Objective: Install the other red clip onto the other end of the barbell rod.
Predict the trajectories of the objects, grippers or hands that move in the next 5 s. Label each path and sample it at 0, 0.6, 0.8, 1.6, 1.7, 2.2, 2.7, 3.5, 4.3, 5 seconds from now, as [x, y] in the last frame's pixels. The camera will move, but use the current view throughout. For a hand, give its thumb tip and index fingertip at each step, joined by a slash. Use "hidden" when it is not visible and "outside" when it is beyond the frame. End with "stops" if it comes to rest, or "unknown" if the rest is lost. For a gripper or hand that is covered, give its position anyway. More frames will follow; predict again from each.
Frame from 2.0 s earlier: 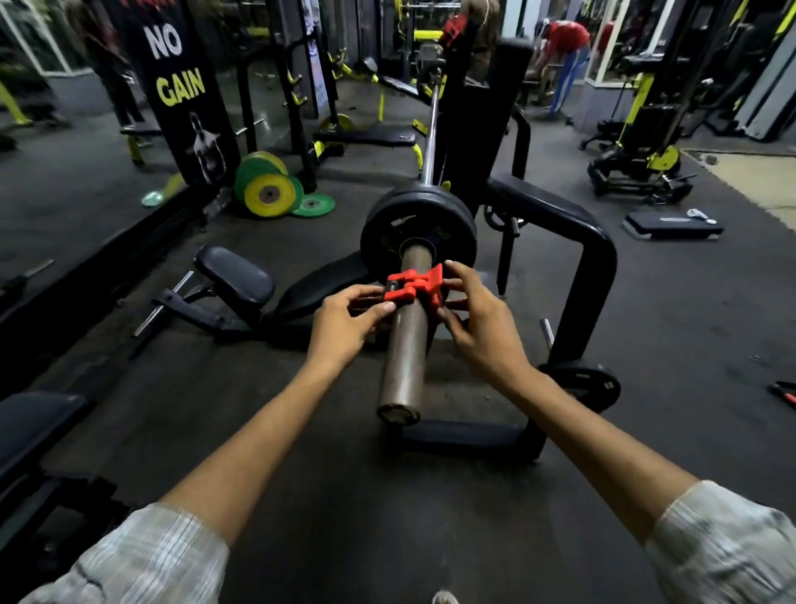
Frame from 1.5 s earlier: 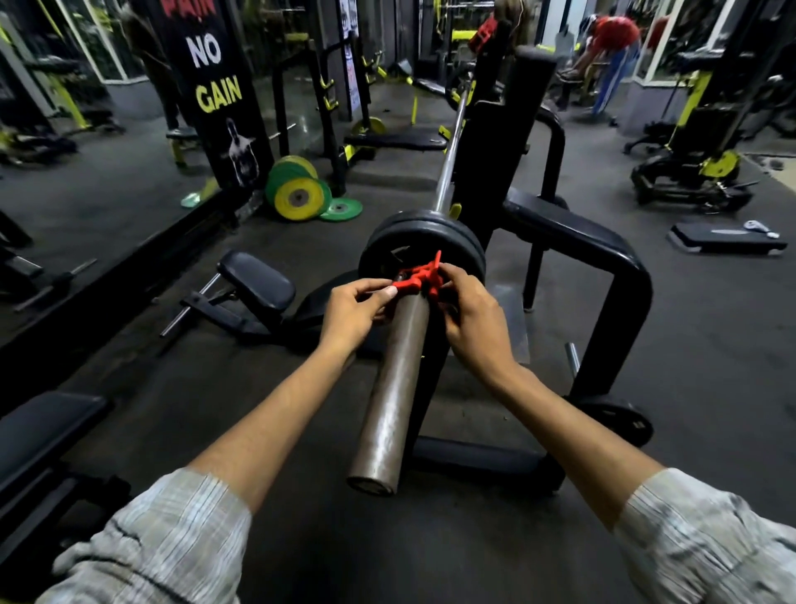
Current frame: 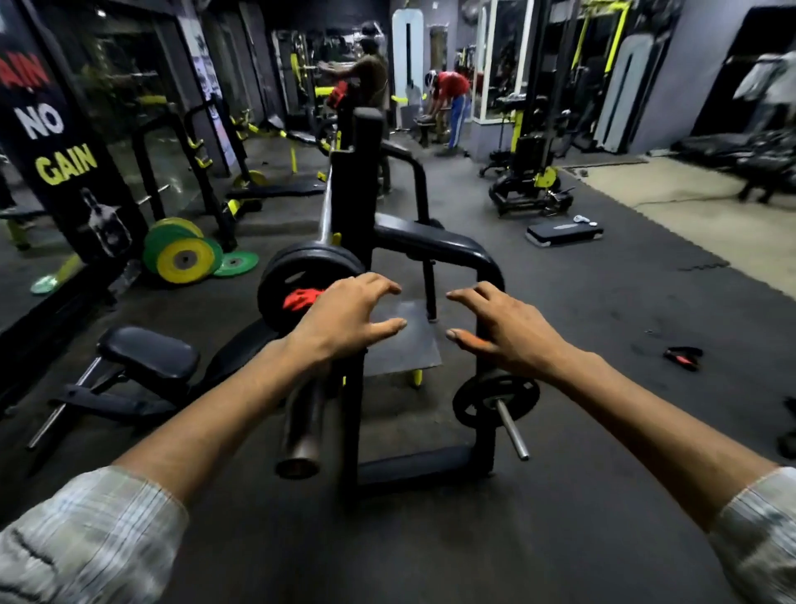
left hand: [405, 324]/[396, 294] [668, 388]/[639, 355] [681, 363]/[658, 340] [626, 245]/[610, 241] [617, 229]/[600, 227] [555, 192]/[540, 194] [499, 165]/[486, 168] [422, 157]/[409, 165] [388, 142]/[381, 147] [364, 95]/[361, 87]
right hand: [449, 331]/[450, 293] [713, 397]/[701, 361] [724, 376]/[711, 352] [647, 244]/[644, 236] [636, 228]/[632, 221] [567, 187]/[560, 183] [505, 162]/[498, 160] [420, 153]/[408, 152] [382, 140]/[372, 140] [357, 90]/[349, 85]

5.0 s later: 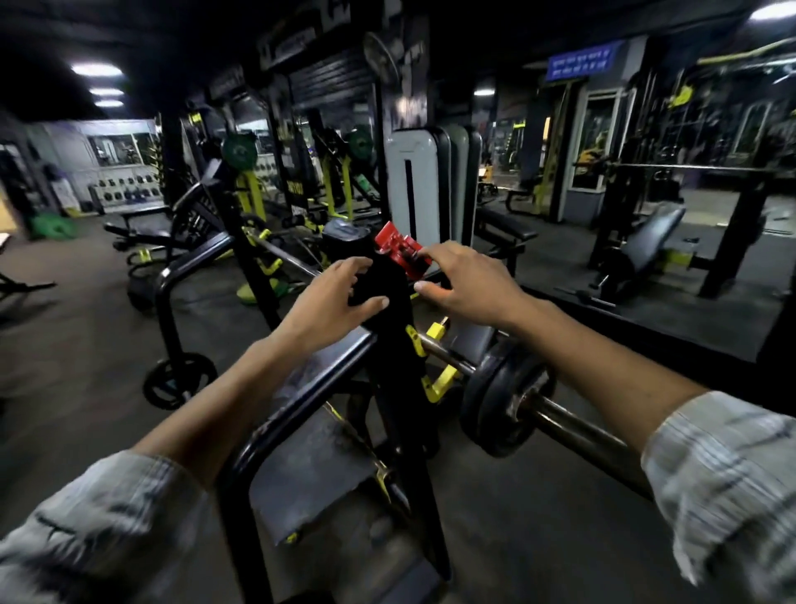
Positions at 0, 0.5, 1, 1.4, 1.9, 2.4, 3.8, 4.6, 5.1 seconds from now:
red barbell clip: [403, 252] [401, 245] [428, 256] [441, 266] [579, 428] outside [761, 507] [561, 398] [555, 409]
left hand: [386, 301]/[369, 263] [394, 253]/[375, 224] [407, 244]/[406, 245] [403, 247]/[411, 247] [557, 406]/[512, 331] [789, 532]/[773, 459] [764, 554]/[711, 505] [555, 421]/[556, 426] [549, 377]/[540, 416]
right hand: [415, 285]/[421, 254] [411, 258]/[414, 254] [427, 263]/[434, 259] [440, 284]/[444, 270] [587, 427]/[577, 373] [788, 520]/[762, 451] [766, 510]/[746, 462] [573, 399]/[559, 376] [566, 396]/[539, 379]

